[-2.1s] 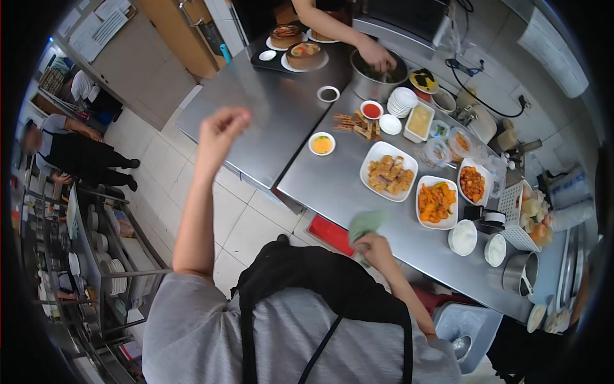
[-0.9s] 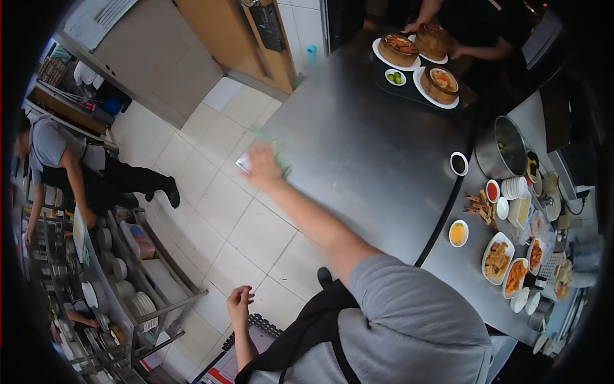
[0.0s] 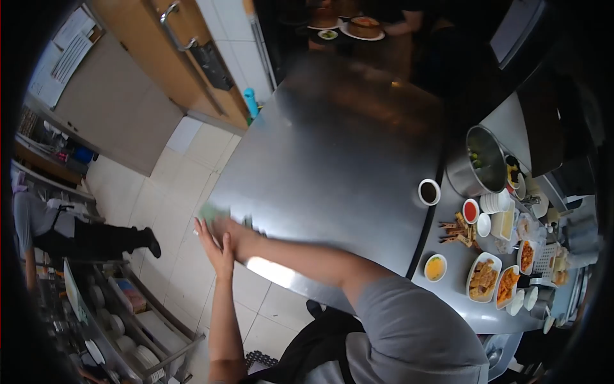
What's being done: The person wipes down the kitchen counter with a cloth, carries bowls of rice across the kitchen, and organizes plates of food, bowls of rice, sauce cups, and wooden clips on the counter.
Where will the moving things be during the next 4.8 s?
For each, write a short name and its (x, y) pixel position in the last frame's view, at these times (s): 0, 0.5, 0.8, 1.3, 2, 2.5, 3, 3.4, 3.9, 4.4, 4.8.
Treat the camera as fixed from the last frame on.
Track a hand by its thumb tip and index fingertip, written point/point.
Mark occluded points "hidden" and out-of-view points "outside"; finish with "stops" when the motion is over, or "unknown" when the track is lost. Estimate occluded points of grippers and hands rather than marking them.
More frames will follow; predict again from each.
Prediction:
green cleaning cloth: (221, 219) (434, 106) (320, 70) (280, 238) (438, 321) (522, 323) (532, 311) (484, 354) (481, 333) (483, 342) (488, 321)
square white plate of fried pieces: (484, 277) (484, 277) (484, 277) (484, 277) (484, 277) (484, 277) (484, 277) (483, 278) (480, 305) (479, 303) (484, 272)
left hand: (228, 233)/(203, 219) (236, 220)/(218, 206) (238, 218)/(219, 205) (235, 224)/(219, 211) (385, 321)/(383, 315) (446, 317)/(442, 314) (447, 314)/(439, 307) (472, 293)/(465, 286) (464, 319)/(468, 308) (462, 320)/(465, 308) (469, 290)/(467, 280)
right hand: (224, 245)/(217, 231) (418, 100)/(425, 97) (311, 79)/(310, 73) (282, 270)/(272, 252) (422, 332)/(433, 321) (519, 324)/(524, 320) (527, 309)/(532, 305) (487, 350)/(488, 346) (488, 327)/(488, 322) (496, 333)/(491, 327) (476, 325)/(489, 311)

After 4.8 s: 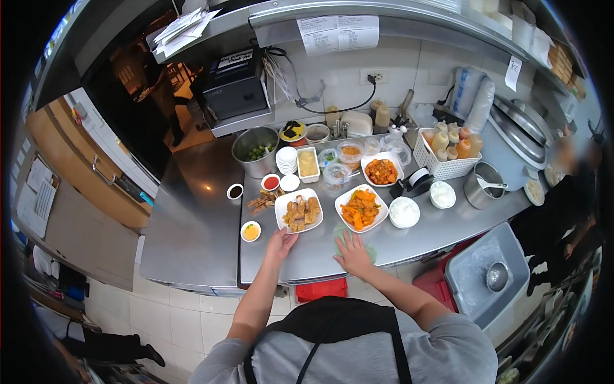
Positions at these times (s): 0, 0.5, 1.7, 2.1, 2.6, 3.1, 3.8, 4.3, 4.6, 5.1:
green cleaning cloth: (352, 248) (333, 265) (446, 232) (437, 239) (424, 249) (438, 220) (431, 244) (394, 232) (391, 219) (460, 210)
square white plate of orange food with green peppers: (362, 208) (362, 208) (359, 209) (386, 238) (346, 202) (338, 193) stops
small white bowl of rice: (404, 212) (404, 212) (404, 212) (404, 212) (404, 212) (407, 211) (370, 234) (333, 231) stops
small white bowl of rice: (442, 194) (442, 194) (442, 194) (442, 194) (442, 194) (440, 193) (425, 220) (362, 218) stops
left hand: (286, 230)/(285, 225) (306, 241)/(306, 236) (356, 227)/(353, 222) (368, 256)/(370, 245) (344, 218)/(344, 213) (420, 223)/(410, 189) (384, 246)/(371, 212) (347, 245)/(334, 211) (355, 234)/(341, 208) (410, 220)/(403, 198)
right hand: (336, 257)/(339, 238) (320, 283)/(308, 266) (449, 239)/(447, 234) (406, 214)/(391, 215) (435, 232)/(431, 237) (449, 202)/(446, 205) (439, 225)/(436, 227) (404, 211)/(400, 212) (400, 231)/(397, 219) (464, 216)/(467, 207)

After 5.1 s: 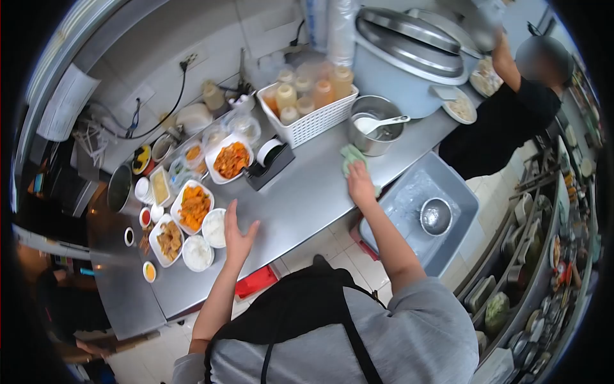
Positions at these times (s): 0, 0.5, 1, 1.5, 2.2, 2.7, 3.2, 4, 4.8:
green cleaning cloth: (354, 161) (385, 152) (410, 145) (418, 136) (306, 196) (305, 182) stops
black tape dispenser: (269, 162) (269, 160) (270, 159) (270, 136) (276, 139) stops
left hand: (256, 223)/(236, 201) (264, 180)/(244, 172) (285, 179)/(260, 165) (285, 155)/(261, 141) (288, 223)/(281, 205) (302, 256)/(295, 227) unknown
right hand: (351, 176)/(352, 163) (391, 183)/(391, 183) (413, 147)/(413, 137) (418, 121)/(427, 118) (318, 217)/(324, 202) (407, 286)/(417, 269) (469, 303)/(473, 299) (469, 274)/(475, 266) (426, 286)/(433, 281)

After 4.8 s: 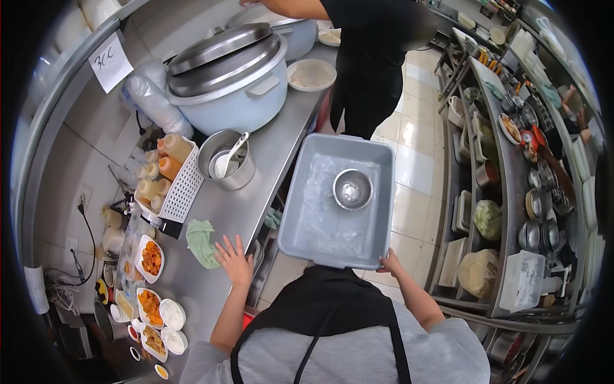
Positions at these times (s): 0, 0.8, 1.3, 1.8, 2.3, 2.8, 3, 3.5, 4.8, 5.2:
green cleaning cloth: (202, 243) (202, 238) (302, 173) (285, 112) (288, 81) (314, 104) (294, 132) (265, 132) (278, 122) (270, 136)
steel pot with white rice paddle: (226, 159) (226, 159) (226, 159) (226, 159) (226, 159) (226, 159) (226, 159) (219, 178) (206, 223) (222, 200)
left hand: (251, 257)/(236, 235) (210, 246)/(202, 238) (240, 147)/(233, 132) (208, 121)/(209, 114) (196, 164)/(196, 160) (200, 172)/(199, 169) (201, 176)/(203, 182) (207, 199)/(201, 195) (190, 253)/(185, 242) (202, 225)/(199, 215)
right hand: (380, 258)/(386, 248) (368, 233)/(374, 227) (302, 172)/(300, 172) (273, 111)/(277, 104) (285, 87)/(283, 88) (317, 97)/(313, 92) (303, 128)/(294, 130) (269, 141)/(266, 131) (292, 127)/(291, 119) (282, 135)/(279, 126)

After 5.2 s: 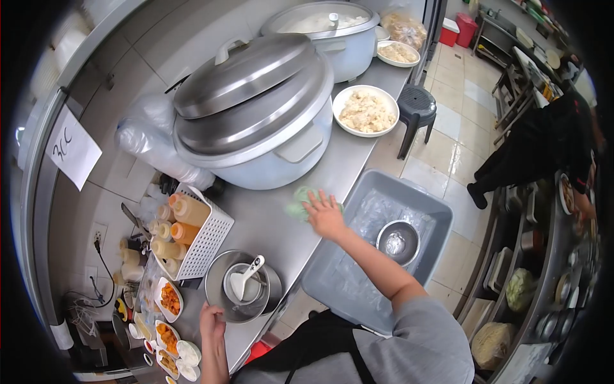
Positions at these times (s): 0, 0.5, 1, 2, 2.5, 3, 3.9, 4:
green cleaning cloth: (306, 203) (391, 200) (379, 292) (300, 214) (291, 205) stops
steel pot with white rice paddle: (242, 286) (252, 246) (255, 231) stops
large shallow white bowl: (366, 111) (366, 111) (366, 111) (366, 111) (366, 111) (366, 111) (430, 109) (431, 98)
left hand: (220, 309)/(217, 297) (233, 272)/(227, 261) (253, 276)/(255, 278) (338, 244)/(320, 223) (316, 249)/(301, 240) (368, 146)/(364, 149) (450, 108)/(438, 105) (449, 96)/(436, 94)
right hand: (322, 204)/(320, 191) (398, 195)/(396, 194) (389, 282)/(387, 277) (517, 316)/(525, 306) (533, 267)/(536, 255) (522, 214)/(522, 210) (459, 74)/(450, 79) (456, 67)/(448, 73)

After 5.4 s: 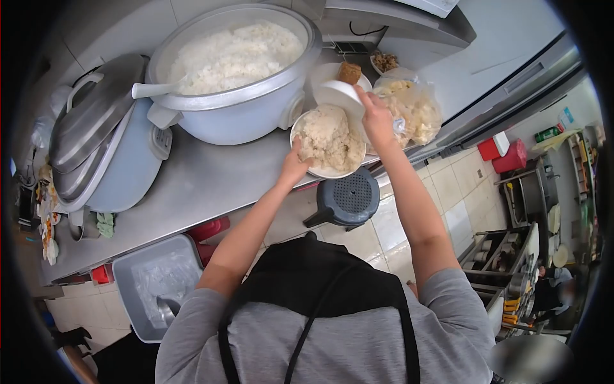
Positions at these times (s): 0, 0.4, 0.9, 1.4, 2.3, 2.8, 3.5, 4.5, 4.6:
large shallow white bowl: (343, 104) (353, 93) (349, 120) (330, 126) (293, 172) (163, 302) (145, 370) (127, 359) (118, 342)
left hand: (313, 160)/(295, 136) (309, 151)/(307, 135) (315, 153)/(321, 142) (306, 157)/(312, 147) (235, 274)/(228, 253) (163, 368)/(157, 346) outside outside (113, 383)/(114, 374)
right hand: (371, 109)/(358, 88) (390, 102)/(375, 83) (377, 115)/(357, 99) (375, 126)/(354, 110) (333, 181)/(336, 163) (185, 176)/(188, 167) (155, 306)/(148, 293) (107, 364)/(113, 364) (98, 351)/(103, 349)

